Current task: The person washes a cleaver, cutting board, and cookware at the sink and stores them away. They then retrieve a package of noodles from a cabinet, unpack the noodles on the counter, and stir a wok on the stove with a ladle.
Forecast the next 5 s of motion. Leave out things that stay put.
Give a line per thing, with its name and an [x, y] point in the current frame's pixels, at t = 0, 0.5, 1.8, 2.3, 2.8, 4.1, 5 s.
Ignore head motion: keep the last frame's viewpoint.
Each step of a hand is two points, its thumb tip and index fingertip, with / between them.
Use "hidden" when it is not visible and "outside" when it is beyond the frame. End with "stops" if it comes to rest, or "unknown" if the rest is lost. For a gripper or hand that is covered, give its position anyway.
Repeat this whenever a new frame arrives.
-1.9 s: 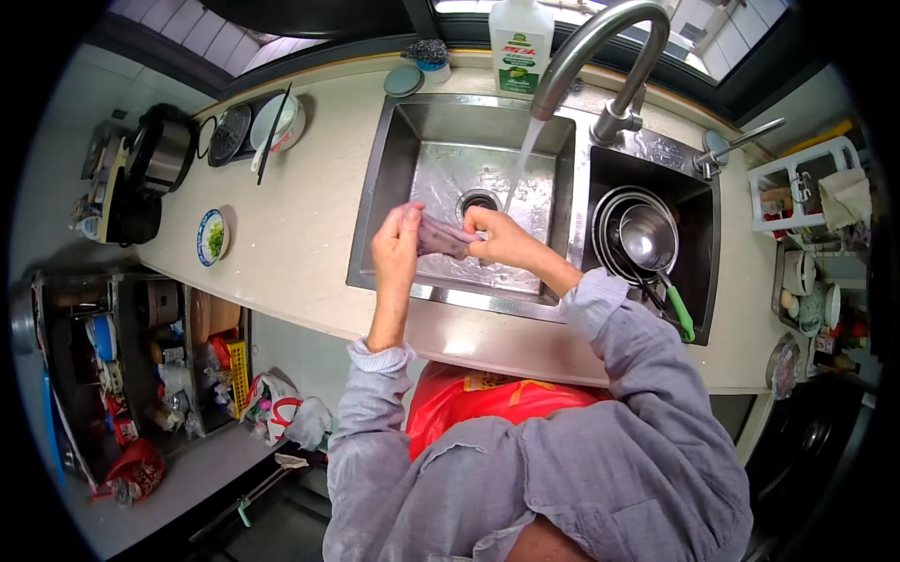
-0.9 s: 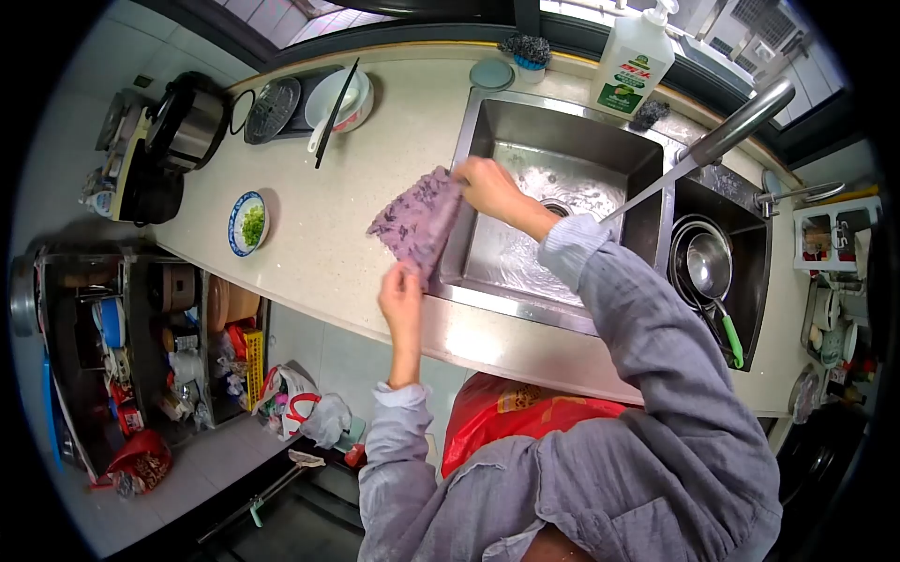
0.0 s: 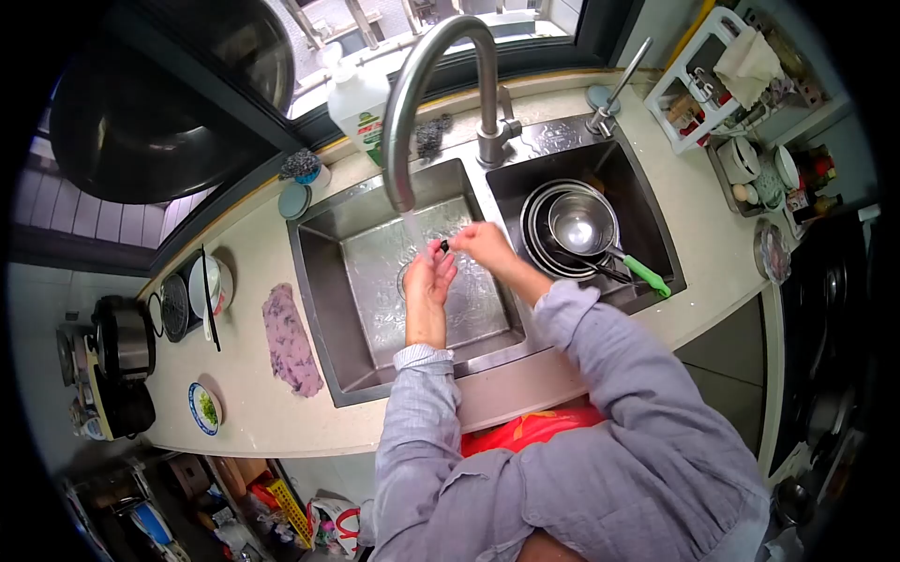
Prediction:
black wok with steel handle: hidden hidden [828, 286] [832, 293] [765, 267] [415, 280] [399, 282]
long steel ladle: hidden hidden [821, 305] [829, 311] [764, 299] [441, 292] [426, 294]
steel saucepan with green handle: [581, 225] [581, 225] [581, 225] [581, 225] [581, 225] [572, 211] [450, 218]
left hand: [431, 245]/[439, 243] [423, 302]/[428, 311] [823, 359]/[818, 361] [825, 369]/[826, 363] [762, 450]/[760, 431] [474, 419]/[472, 407] [381, 418]/[364, 406]
right hand: [452, 240]/[457, 246] [481, 93]/[477, 98] [823, 346]/[819, 337] [820, 358]/[816, 340] [750, 421]/[751, 411] [668, 302]/[646, 274] [557, 338]/[541, 300]

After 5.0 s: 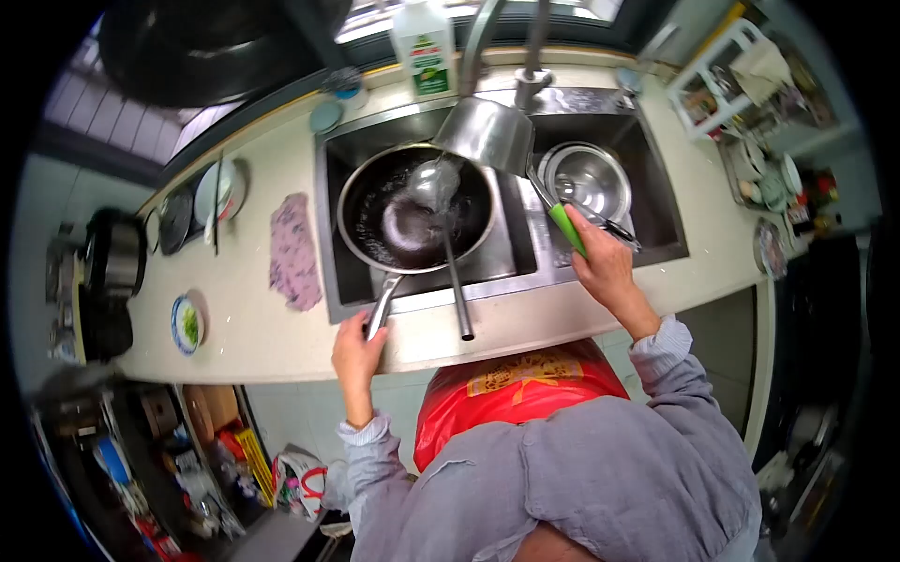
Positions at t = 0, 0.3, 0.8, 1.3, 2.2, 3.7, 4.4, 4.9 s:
steel saucepan with green handle: [487, 136] [605, 167] [630, 162] [663, 141] [603, 166] [583, 172] stops
steel pot with black handle: [586, 184] [586, 184] [586, 184] [602, 171] [581, 189] [573, 182] stops
long-handled dish brush: [607, 228] [614, 224] [620, 220] [626, 199] stops
thin gooseneck faucet: [662, 31] [662, 31] [662, 31] [662, 31] [662, 31] [662, 31] [670, 41] [666, 49]
left hand: [383, 331]/[366, 317] [384, 311]/[369, 298] [605, 239]/[608, 207] [623, 200]/[618, 191] [602, 225]/[603, 222] [541, 216]/[544, 213] [579, 224]/[561, 218] [478, 272]/[458, 263]
right hand: [580, 251]/[571, 207] [634, 238]/[629, 228] [682, 245]/[678, 227] [723, 241]/[719, 218] [672, 235]/[663, 219] [633, 121]/[631, 108] [681, 32]/[663, 21] [709, 91]/[698, 83]

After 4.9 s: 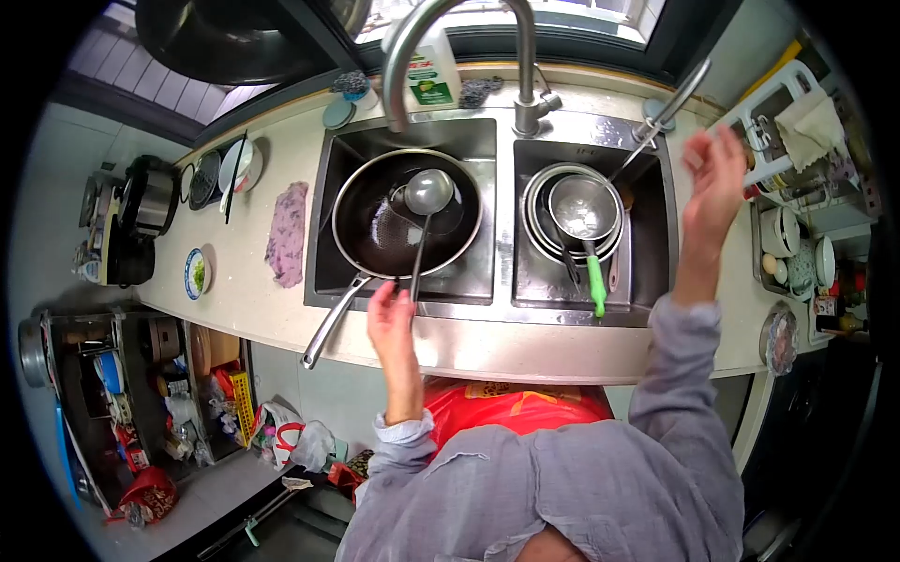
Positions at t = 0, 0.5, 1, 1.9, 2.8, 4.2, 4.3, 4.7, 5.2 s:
black wok with steel handle: [406, 214] [409, 214] [407, 212] [395, 211] [412, 218] [719, 424] [743, 442] [794, 454] [818, 433]
long steel ladle: [423, 232] [408, 237] [464, 224] [456, 243] [464, 268] [716, 486] [733, 500] [775, 507] [813, 476]
left hand: [405, 297]/[392, 284] [321, 336]/[320, 327] [317, 320]/[339, 320] [332, 306]/[343, 303] [339, 368]/[344, 345] outside/[586, 538] outside/[631, 545] [741, 522]/[748, 514] [802, 465]/[802, 463]
right hand: [719, 141]/[710, 128] [359, 311]/[370, 294] [435, 313]/[450, 277] [482, 349]/[480, 302] [503, 367]/[499, 327] [629, 560]/[658, 540] outside/[678, 547] [724, 548]/[742, 534] [792, 497]/[796, 489]

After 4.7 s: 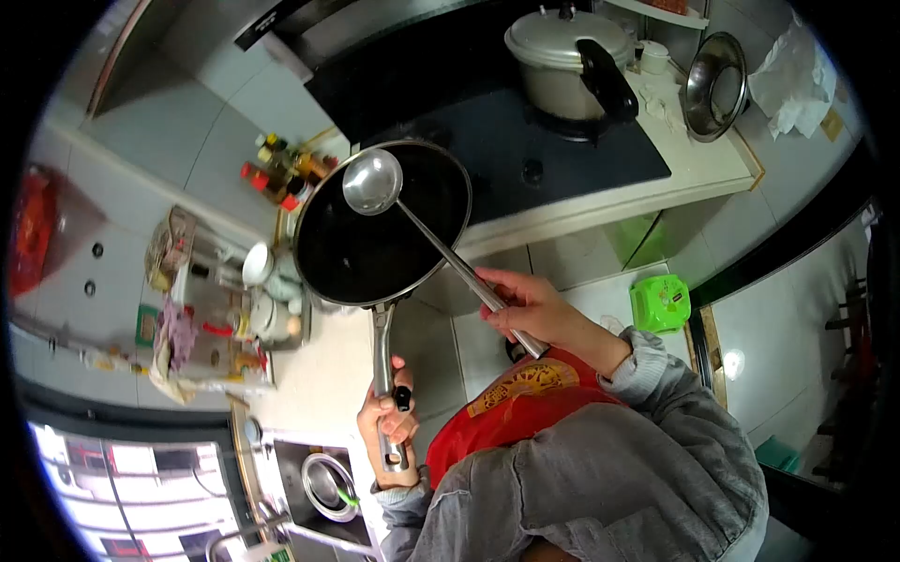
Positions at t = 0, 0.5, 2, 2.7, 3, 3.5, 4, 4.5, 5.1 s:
black wok with steel handle: [382, 222] [394, 130] stops
long steel ladle: [422, 228] [412, 132] stops
steel bowl of minced meat: [338, 284] [338, 284] [338, 284] [341, 304] [343, 329] [345, 356] [342, 355] [318, 384] [318, 384]
clear plastic wrap: [337, 281] [337, 281] [337, 281] [340, 302] [342, 326] [344, 352] [339, 352] [335, 346] [325, 336]
left hand: [387, 400]/[398, 361] [368, 213]/[382, 191] [360, 334]/[365, 333] [327, 325]/[324, 325] [328, 351]/[327, 352] [336, 386]/[338, 388] [332, 391]/[334, 396] [336, 344]/[326, 349] [339, 337]/[323, 324]
right hand: [493, 319]/[475, 273] [423, 163]/[428, 143] [468, 189]/[473, 183] [485, 193]/[481, 187] [481, 191]/[477, 186] [478, 190]/[476, 185] [471, 193]/[470, 185] [468, 193]/[465, 183] [465, 194]/[461, 183]

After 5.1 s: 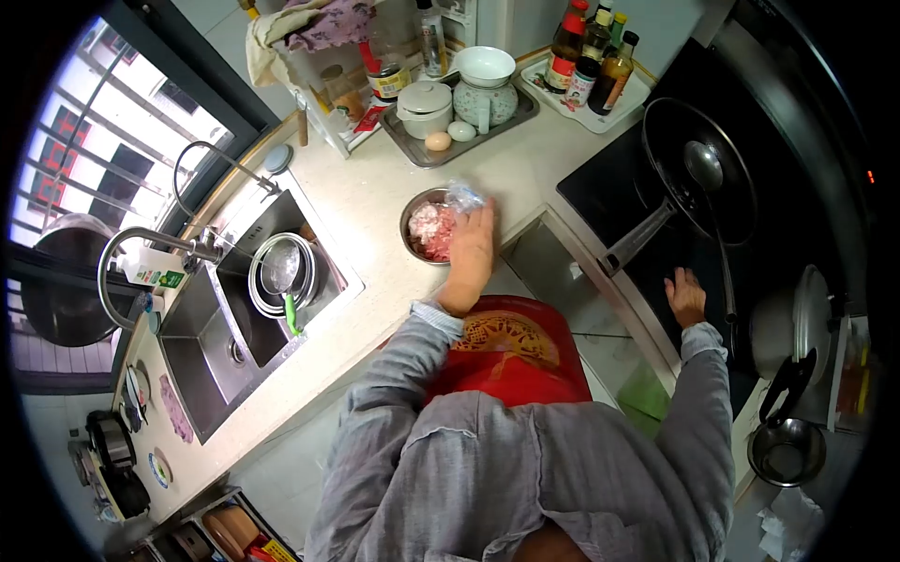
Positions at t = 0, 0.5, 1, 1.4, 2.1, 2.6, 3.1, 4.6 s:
steel saucepan with green handle: [280, 266] [280, 266] [280, 266] [280, 266] [280, 268] [279, 270] [278, 273] [335, 207]
clear plastic wrap: [465, 201] [431, 192] [425, 204] stops
left hand: [485, 228]/[489, 203] [449, 219]/[440, 198] [403, 268]/[392, 257] [332, 327]/[323, 317] [297, 307]/[287, 300] [285, 299]/[286, 303] [278, 317]/[278, 312] [269, 324]/[292, 289]
right hand: [671, 279]/[678, 270] [648, 300]/[663, 283] [588, 309]/[587, 295] [498, 307]/[493, 296] [405, 325]/[402, 315] [417, 329]/[417, 320] [294, 290]/[291, 283] [517, 294]/[509, 296]

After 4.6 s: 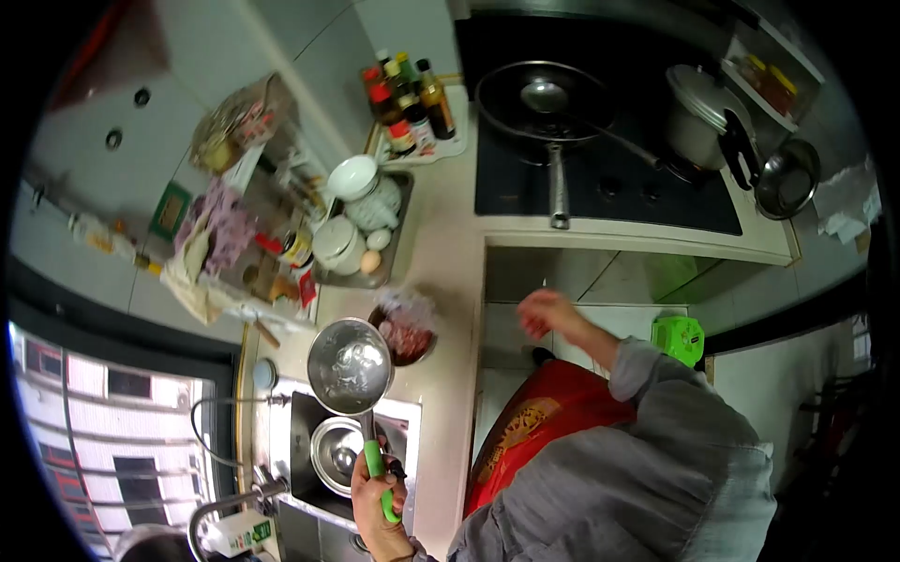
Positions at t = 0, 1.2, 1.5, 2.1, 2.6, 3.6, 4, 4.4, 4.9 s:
long steel ladle: [591, 124] [609, 111] [602, 110] [608, 140] [571, 115] stops
steel saucepan with green handle: [349, 367] [542, 90] [531, 68] [431, 125] [306, 459] [326, 467] [333, 462] stops
left hand: [388, 480]/[379, 444] [555, 125]/[540, 113] [540, 123]/[536, 88] [495, 207]/[464, 187] [368, 493]/[356, 482] [366, 477]/[365, 478] [377, 471]/[371, 475] outside outside
right hand: [525, 303]/[521, 310] [667, 165]/[655, 138] [657, 168]/[649, 138] [659, 145]/[637, 136] [432, 354]/[429, 353] [297, 423]/[282, 423] [358, 458]/[345, 453] [413, 471]/[399, 465] [412, 476]/[397, 470]

